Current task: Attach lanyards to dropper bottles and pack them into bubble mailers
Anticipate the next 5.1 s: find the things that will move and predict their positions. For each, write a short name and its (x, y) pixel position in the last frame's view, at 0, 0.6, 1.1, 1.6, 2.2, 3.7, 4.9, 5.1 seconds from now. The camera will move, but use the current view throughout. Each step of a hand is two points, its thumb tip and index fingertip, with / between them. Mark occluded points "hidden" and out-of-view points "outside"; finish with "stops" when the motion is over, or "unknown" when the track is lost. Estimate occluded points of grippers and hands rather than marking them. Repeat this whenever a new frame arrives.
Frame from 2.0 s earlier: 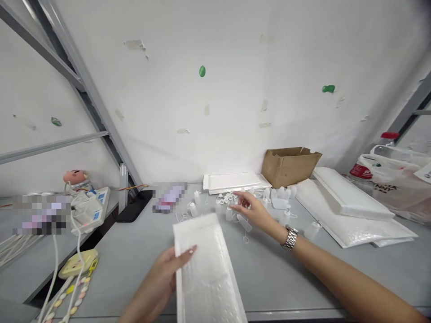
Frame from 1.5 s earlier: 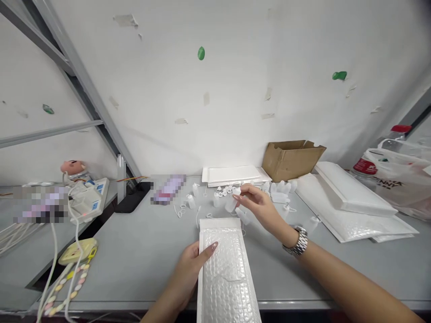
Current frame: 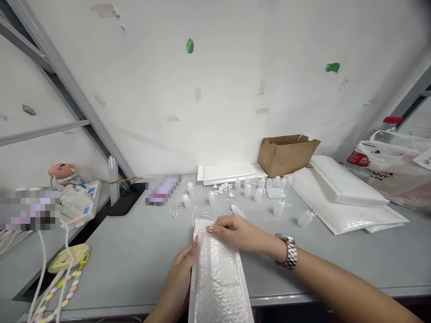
white bubble mailer: (218, 278) (219, 274) (219, 277) (216, 277) (216, 275) (240, 236) outside (385, 212)
dropper bottle with lanyard: (238, 211) (235, 196) (213, 224) hidden hidden hidden hidden hidden
left hand: (201, 238)/(209, 240) (198, 238)/(206, 238) (199, 238)/(206, 238) (196, 235)/(204, 235) (194, 234)/(201, 233) (233, 293)/(214, 196) outside/(260, 262) (247, 285)/(246, 248)
right hand: (210, 227)/(212, 241) (233, 194)/(233, 189) (214, 217)/(209, 214) (215, 212)/(209, 210) (219, 186)/(212, 194) (209, 312)/(195, 271) unknown

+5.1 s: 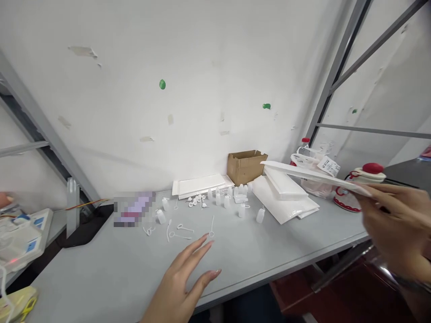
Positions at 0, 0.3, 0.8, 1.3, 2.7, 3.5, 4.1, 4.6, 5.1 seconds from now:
white bubble mailer: (294, 200) (283, 183) (284, 190) stops
white bubble mailer: (199, 184) (199, 184) (199, 184) (199, 184) (163, 253) (204, 249) (203, 251) (202, 252) (197, 255)
dropper bottle with lanyard: (242, 211) (242, 211) (242, 211) (242, 211) (242, 211) (225, 209) (204, 205) (207, 217) hidden
left hand: (212, 272)/(212, 244) (214, 265)/(218, 245) (205, 273)/(209, 250) (192, 276)/(197, 248) (170, 240)/(176, 230) (204, 233)/(208, 231) (205, 237)/(206, 238) (205, 235)/(206, 236) (190, 221)/(199, 229)

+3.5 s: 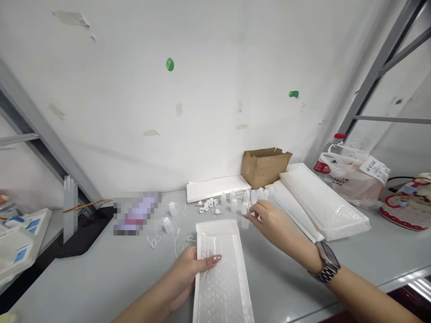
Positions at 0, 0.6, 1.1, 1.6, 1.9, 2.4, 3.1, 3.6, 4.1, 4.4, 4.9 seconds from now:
white bubble mailer: (221, 274) (219, 274) (218, 276) (211, 279) (209, 280) (210, 268) (220, 280) (221, 279) (218, 281) stops
dropper bottle with lanyard: (246, 220) (220, 215) (225, 232) hidden hidden hidden hidden hidden hidden hidden hidden
dropper bottle with lanyard: (285, 228) (285, 228) (285, 228) (285, 228) (285, 228) (264, 231) (228, 237) (227, 235) stops
left hand: (222, 255)/(225, 248) (223, 259)/(222, 257) (223, 256)/(222, 255) (203, 235)/(213, 243) (202, 234)/(210, 240) (191, 231)/(196, 234) (212, 243)/(221, 248) (213, 242)/(224, 253) (211, 242)/(221, 252) (209, 238)/(219, 248) (211, 241)/(220, 256)
right hand: (247, 211)/(252, 215) (231, 207)/(233, 219) (228, 219)/(233, 228) (218, 224)/(222, 231) (212, 238)/(224, 253) unknown

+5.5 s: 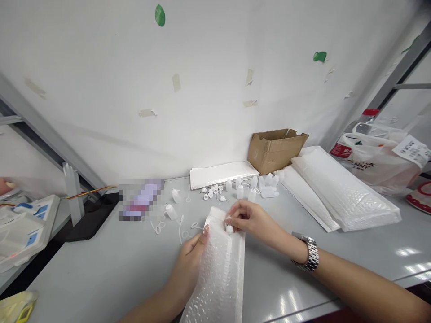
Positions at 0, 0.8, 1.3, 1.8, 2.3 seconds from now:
white bubble mailer: (218, 269) (222, 266) (224, 269) (224, 269) (212, 257)
dropper bottle with lanyard: (253, 195) (264, 191) (236, 221) hidden hidden
left hand: (212, 227)/(223, 236) (210, 226)/(217, 231) (215, 231)/(225, 238) (216, 232)/(224, 240) (182, 215)/(190, 208)
right hand: (226, 220)/(229, 216) (254, 180)/(254, 189) (235, 202)/(238, 215) (222, 220)/(227, 230) (219, 292)/(200, 256)

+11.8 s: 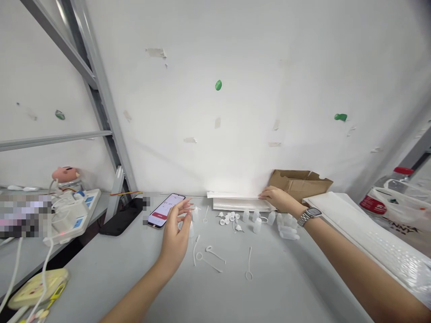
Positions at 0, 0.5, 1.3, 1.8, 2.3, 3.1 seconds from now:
white bubble mailer: (238, 192) (238, 193) (238, 192) (238, 189) (254, 282) (240, 288)
left hand: (190, 211)/(190, 201) (192, 213)/(193, 202) (201, 228)/(209, 213) (210, 242)/(223, 225) (210, 220)/(228, 243) (234, 298)/(242, 257)
right hand: (262, 195)/(260, 200) (262, 195)/(262, 201) (263, 196)/(260, 201) (272, 187)/(265, 188) (283, 251)/(287, 258) (257, 244)/(259, 253)

